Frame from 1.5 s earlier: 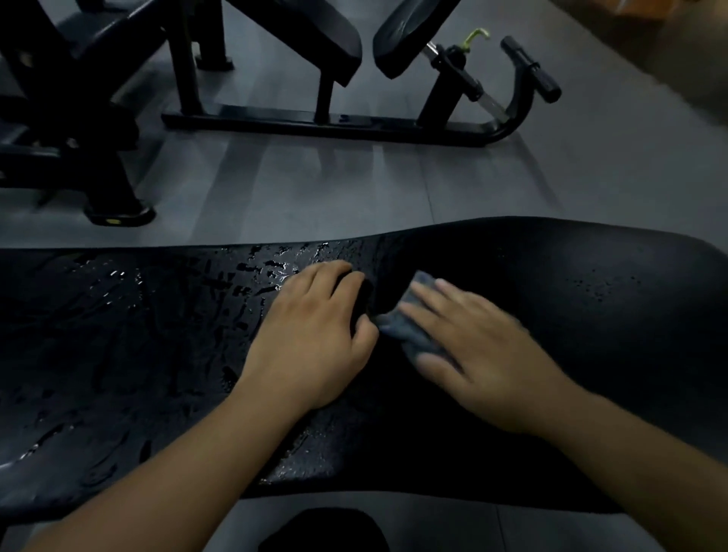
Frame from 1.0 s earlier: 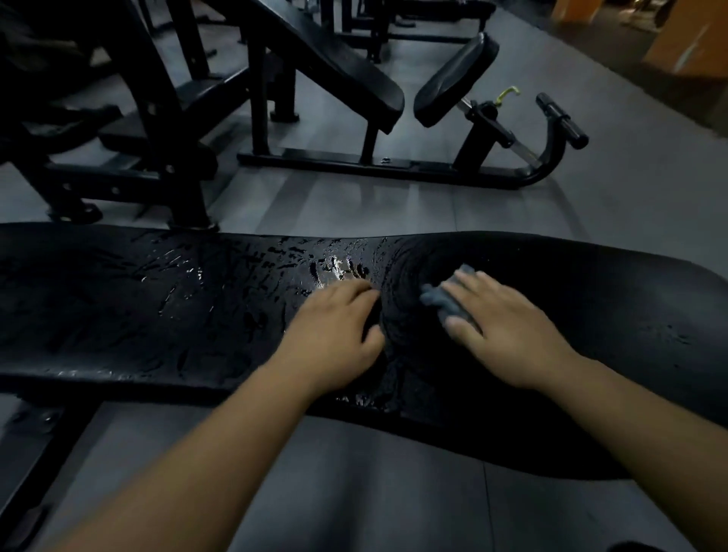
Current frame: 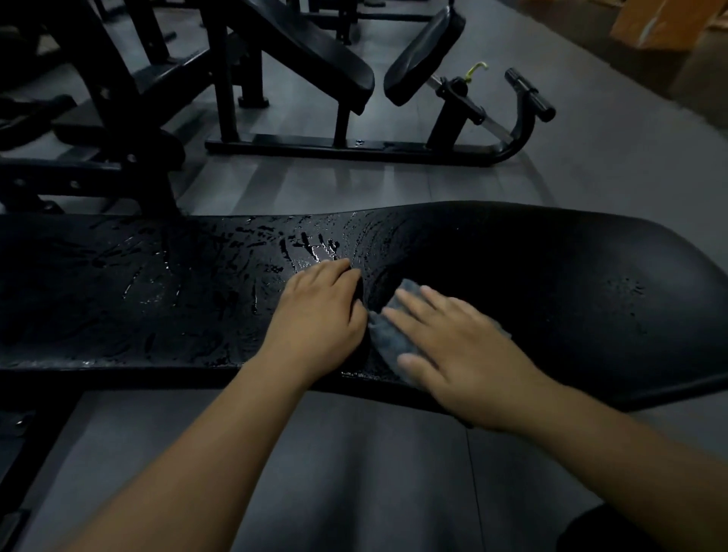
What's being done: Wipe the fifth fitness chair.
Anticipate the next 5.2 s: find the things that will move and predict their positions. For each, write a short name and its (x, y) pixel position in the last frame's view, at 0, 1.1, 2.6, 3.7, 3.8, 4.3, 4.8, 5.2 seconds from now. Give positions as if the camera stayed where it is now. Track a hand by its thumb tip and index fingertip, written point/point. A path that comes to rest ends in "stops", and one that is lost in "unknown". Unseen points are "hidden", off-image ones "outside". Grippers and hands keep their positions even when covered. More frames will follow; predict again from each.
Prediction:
blue-gray cleaning cloth: (407, 330) (423, 247) (464, 267) (549, 295) (531, 279) (527, 285) (541, 254) (522, 240)
left hand: (357, 299)/(356, 274) (392, 259)/(388, 236) (418, 279)/(408, 251) (486, 309)/(470, 271) (493, 309)/(476, 270) (508, 292)/(492, 258) (502, 274)/(496, 241) (510, 267)/(493, 236)
right hand: (404, 357)/(385, 304) (406, 252)/(408, 222) (447, 275)/(450, 241) (546, 304)/(534, 265) (518, 288)/(519, 252) (518, 303)/(507, 261) (537, 264)/(528, 231) (521, 249)/(510, 218)

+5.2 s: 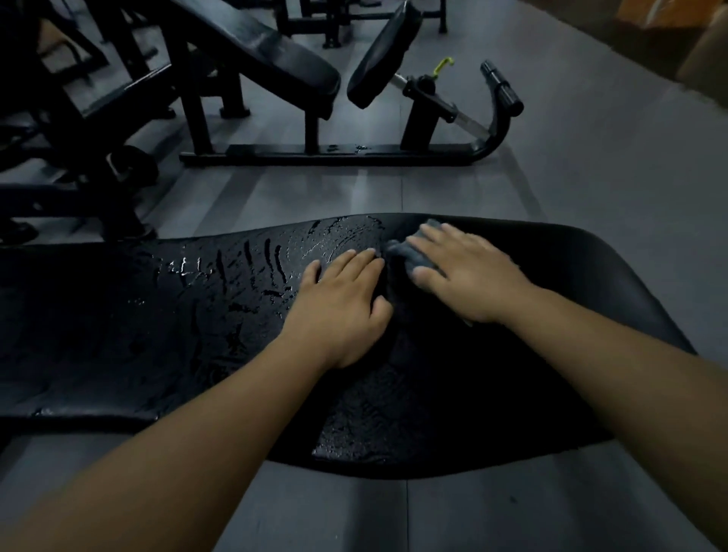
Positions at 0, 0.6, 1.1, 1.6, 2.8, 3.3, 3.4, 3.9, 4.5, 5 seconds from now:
blue-gray cleaning cloth: (419, 256) (455, 235) (479, 250) (524, 312) (552, 262) (636, 283) (691, 293) outside outside outside
left hand: (382, 292)/(381, 254) (425, 270)/(410, 233) (431, 266)/(414, 228) (465, 293)/(449, 257) (525, 267)/(509, 239) (625, 287)/(635, 219) (680, 307)/(705, 228) outside outside outside
right hand: (413, 268)/(409, 232) (441, 233)/(448, 207) (458, 264)/(459, 226) (525, 337)/(490, 284) (555, 269)/(535, 233) (618, 279)/(646, 232) (665, 284)/(686, 225) outside outside outside

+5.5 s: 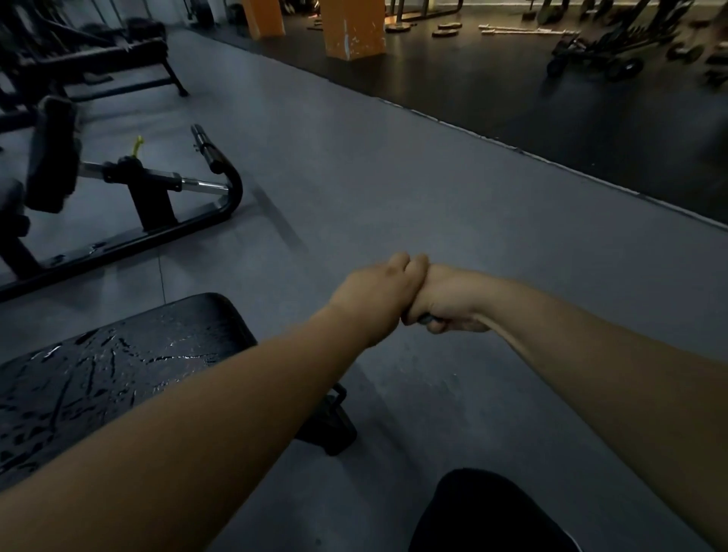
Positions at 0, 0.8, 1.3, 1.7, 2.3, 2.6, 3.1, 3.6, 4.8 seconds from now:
blue-gray cleaning cloth: (423, 318) hidden hidden hidden (399, 265) (407, 282) (391, 265) (372, 288) (160, 356)
left hand: (400, 297)/(420, 259) (403, 298)/(418, 264) (410, 305)/(409, 308) (415, 319)/(406, 304) (408, 260)/(390, 248) (395, 288)/(386, 268) (398, 298)/(378, 276) (388, 259)/(379, 261) (133, 391)/(124, 362)
right hand: (412, 323)/(398, 306) (419, 307)/(423, 312) (409, 285)/(402, 253) (423, 297)/(412, 263) (398, 277)/(399, 250) (418, 268)/(405, 269) (409, 262)/(407, 241) (388, 261)/(390, 237) (152, 336)/(172, 325)

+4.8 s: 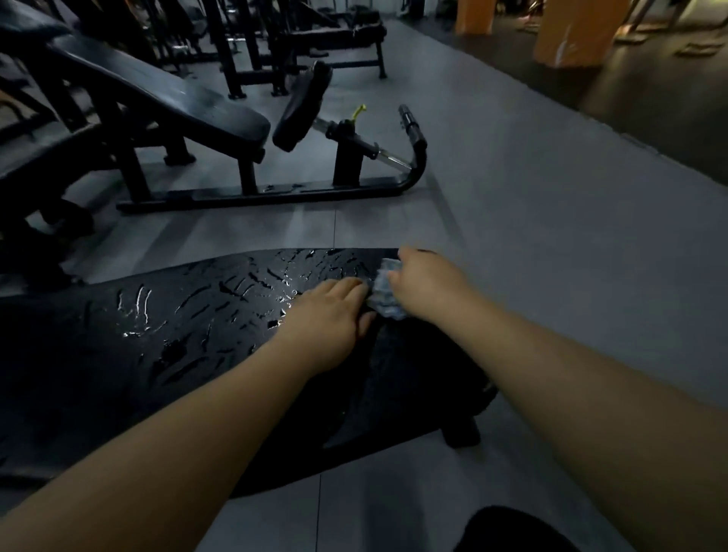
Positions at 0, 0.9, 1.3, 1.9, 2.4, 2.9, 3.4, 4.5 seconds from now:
blue-gray cleaning cloth: (389, 290) (428, 321) (417, 343) (372, 340) (355, 393) (361, 352) (313, 342) (311, 275)
left hand: (377, 309)/(364, 283) (347, 300)/(351, 268) (349, 300)/(351, 269) (320, 308)/(320, 275) (293, 317)/(295, 285) (291, 317)/(295, 285) (279, 311)/(289, 284) (263, 306)/(261, 278)
right hand: (394, 271)/(403, 268) (389, 313)/(411, 301) (387, 355)/(391, 346) (323, 344)/(347, 295) (319, 417)/(323, 358) (318, 350)/(335, 304) (266, 345)/(289, 297) (282, 264)/(289, 241)

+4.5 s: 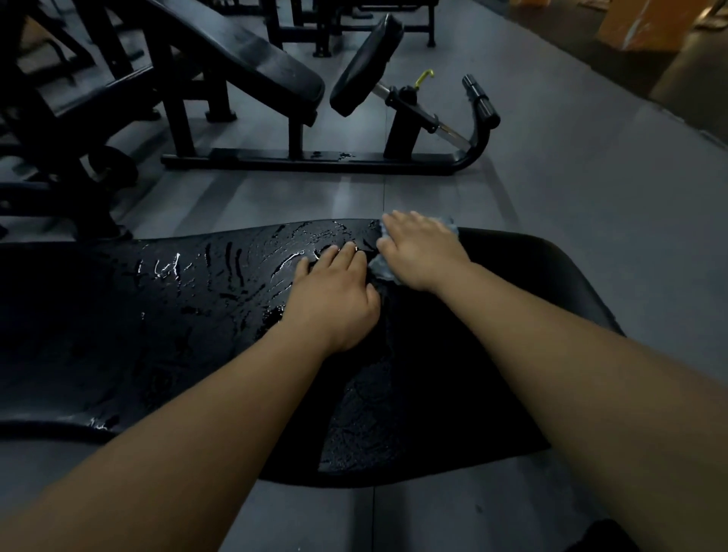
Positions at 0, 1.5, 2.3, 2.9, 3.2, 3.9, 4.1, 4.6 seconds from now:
blue-gray cleaning cloth: (409, 250) (399, 345) (350, 321) (340, 333) (334, 285) (340, 246) (327, 281) (341, 269)
left hand: (368, 280)/(361, 249) (326, 302)/(330, 264) (287, 309)/(294, 274) (281, 302)/(287, 271) (278, 297)/(281, 269) (278, 281)/(270, 245) (274, 280)/(268, 243) (250, 282)/(252, 245)
right hand: (383, 236)/(385, 211) (351, 343)/(360, 289) (303, 320)/(321, 271) (309, 337)/(303, 287) (298, 285)/(299, 249) (314, 234)/(323, 216) (297, 282)/(289, 249) (311, 269)/(312, 237)

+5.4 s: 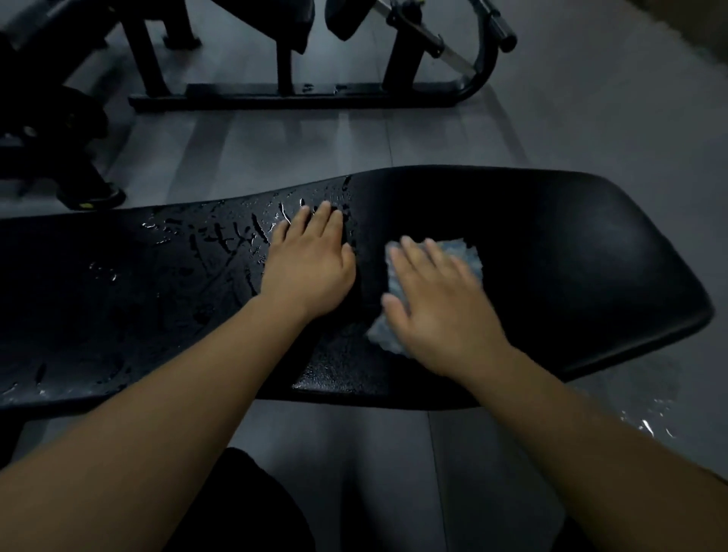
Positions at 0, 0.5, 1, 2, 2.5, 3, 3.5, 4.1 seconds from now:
blue-gray cleaning cloth: (425, 295) (389, 285) (394, 331) (367, 205) (324, 262) (320, 355) (326, 317) (271, 287)
left hand: (347, 241)/(335, 209) (319, 261)/(306, 230) (311, 263)/(299, 231) (273, 268)/(279, 224) (262, 261)/(269, 220) (236, 294)/(247, 253) (214, 306)/(226, 263) (216, 299)/(226, 252)
right hand: (391, 295)/(396, 247) (350, 299)/(344, 245) (369, 355)/(337, 296) (335, 197)/(345, 167) (286, 258)/(302, 216) (283, 373)/(286, 308) (293, 323)/(288, 276) (231, 303)/(235, 250)

